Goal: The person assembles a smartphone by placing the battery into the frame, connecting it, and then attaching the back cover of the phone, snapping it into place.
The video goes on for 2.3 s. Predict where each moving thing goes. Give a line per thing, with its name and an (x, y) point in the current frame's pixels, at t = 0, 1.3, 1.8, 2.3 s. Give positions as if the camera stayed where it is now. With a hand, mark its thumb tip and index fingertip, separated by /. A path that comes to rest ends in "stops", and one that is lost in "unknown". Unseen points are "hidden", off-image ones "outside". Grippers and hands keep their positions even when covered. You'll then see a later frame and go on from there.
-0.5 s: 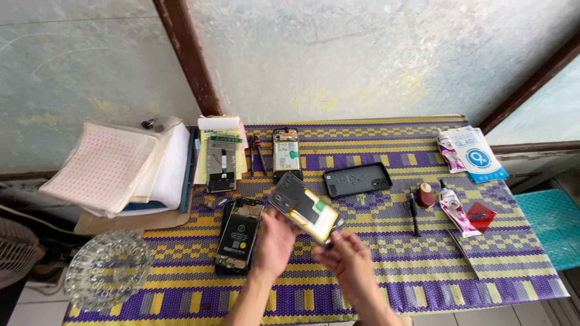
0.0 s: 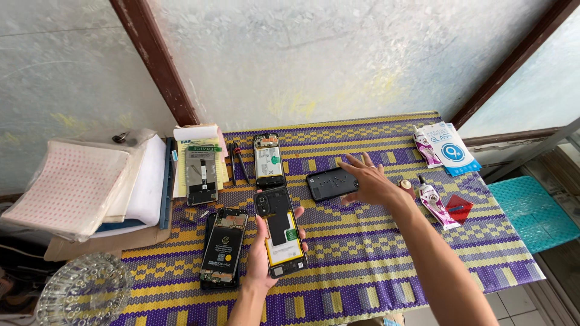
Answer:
open smartphone with yellow-edged battery: (280, 231) (268, 227) (269, 229) (270, 231)
black phone back cover: (336, 182) (316, 211) (323, 200) (323, 200)
left hand: (259, 220)/(295, 208) (252, 221)/(273, 204) (237, 222)/(274, 206) (237, 223)/(274, 204)
right hand: (342, 209)/(338, 163) (306, 249)/(323, 198) (345, 228)/(333, 178) (399, 212)/(402, 210)

